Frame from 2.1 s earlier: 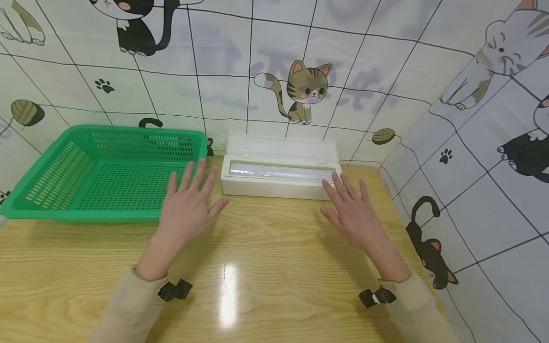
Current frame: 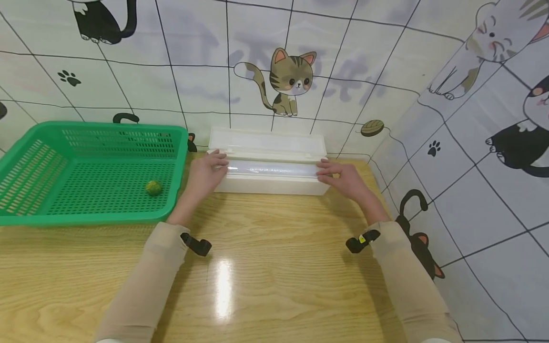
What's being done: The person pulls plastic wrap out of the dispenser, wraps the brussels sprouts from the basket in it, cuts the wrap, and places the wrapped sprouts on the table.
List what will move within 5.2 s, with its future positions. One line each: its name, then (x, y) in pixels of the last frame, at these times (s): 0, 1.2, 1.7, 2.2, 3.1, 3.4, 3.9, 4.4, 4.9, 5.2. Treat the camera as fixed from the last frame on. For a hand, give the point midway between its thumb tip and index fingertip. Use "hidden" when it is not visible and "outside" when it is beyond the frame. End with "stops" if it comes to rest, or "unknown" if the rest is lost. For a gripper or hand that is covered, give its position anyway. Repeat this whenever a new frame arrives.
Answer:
clear plastic wrap: (271, 169) (271, 167) (272, 164) (272, 161) (275, 153) (276, 151) (279, 148) (282, 148) (283, 162) (283, 176)
left hand: (230, 164) (225, 156) (224, 148) (221, 141) (221, 125) (222, 120) (219, 113) (213, 112) (207, 139) (203, 167)
right hand: (321, 176) (323, 166) (324, 157) (327, 148) (340, 133) (345, 129) (357, 124) (373, 126) (382, 154) (383, 177)

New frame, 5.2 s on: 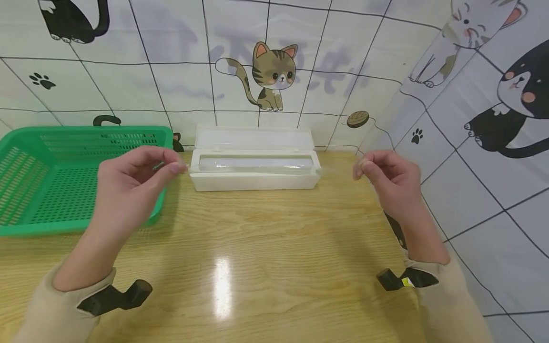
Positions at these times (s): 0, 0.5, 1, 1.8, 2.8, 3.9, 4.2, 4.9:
clear plastic wrap: (264, 171) (264, 198) (263, 212) (260, 218) (258, 220) (257, 221) stops
left hand: (184, 166) (190, 233) (196, 261) (211, 269) (211, 267) (152, 170) (143, 158) (146, 173)
right hand: (366, 167) (355, 217) (337, 246) (320, 255) (315, 262) (318, 268) stops

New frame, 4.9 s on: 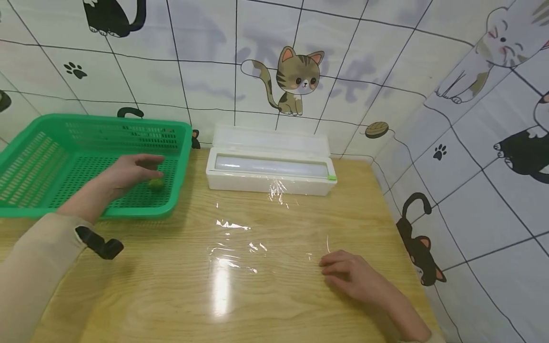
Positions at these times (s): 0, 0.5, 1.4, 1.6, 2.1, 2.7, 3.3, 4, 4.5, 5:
green brussels sprout: (156, 183) (148, 183) (149, 180) (151, 168) (185, 165) (252, 198) (274, 220) (273, 238) stops
left hand: (165, 167) (155, 176) (153, 177) (157, 166) (191, 164) (258, 199) (280, 221) (280, 242) (279, 243) (275, 240)

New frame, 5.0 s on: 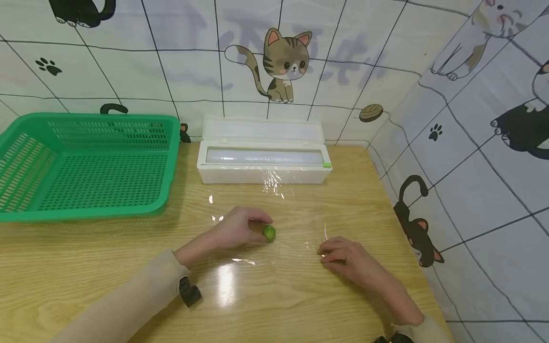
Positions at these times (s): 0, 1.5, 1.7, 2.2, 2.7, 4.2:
left hand: (271, 232) (217, 261) (217, 253) (218, 237) (218, 226) (216, 219)
right hand: (326, 266) (325, 257) (325, 251) (324, 235) (323, 220) (330, 213)

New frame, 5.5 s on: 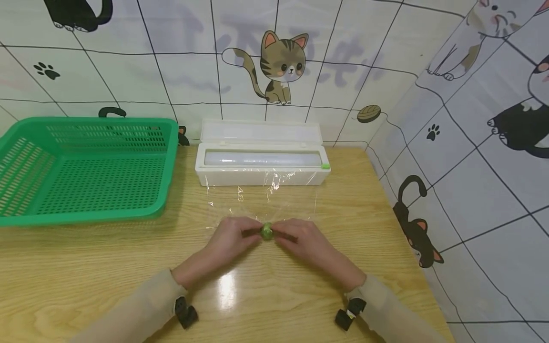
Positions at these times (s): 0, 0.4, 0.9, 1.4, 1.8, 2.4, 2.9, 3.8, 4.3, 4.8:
clear plastic wrap: (264, 205) (265, 202) (264, 199) (264, 197) (265, 196) (264, 193) (265, 191) (266, 186) stops
green brussels sprout: (268, 231) (267, 227) (266, 220) (267, 219) (266, 217) (264, 212) (265, 207) (266, 200) stops
left hand: (268, 234) (268, 229) (267, 223) (267, 221) (269, 218) (266, 213) (266, 209) (268, 201) stops
right hand: (276, 236) (274, 231) (272, 223) (273, 218) (274, 214) (272, 217) (271, 210) (273, 201) stops

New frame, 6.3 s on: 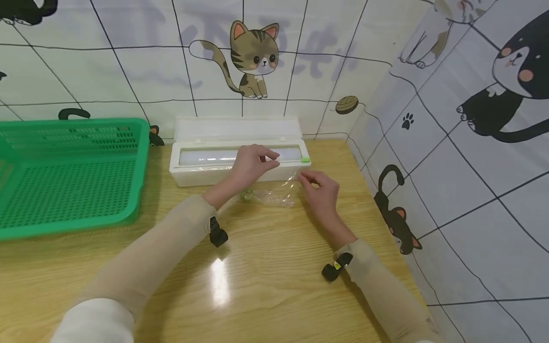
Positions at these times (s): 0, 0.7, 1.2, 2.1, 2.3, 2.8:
left hand: (282, 161) (308, 155) (308, 157) stops
right hand: (302, 174) (309, 163) stops

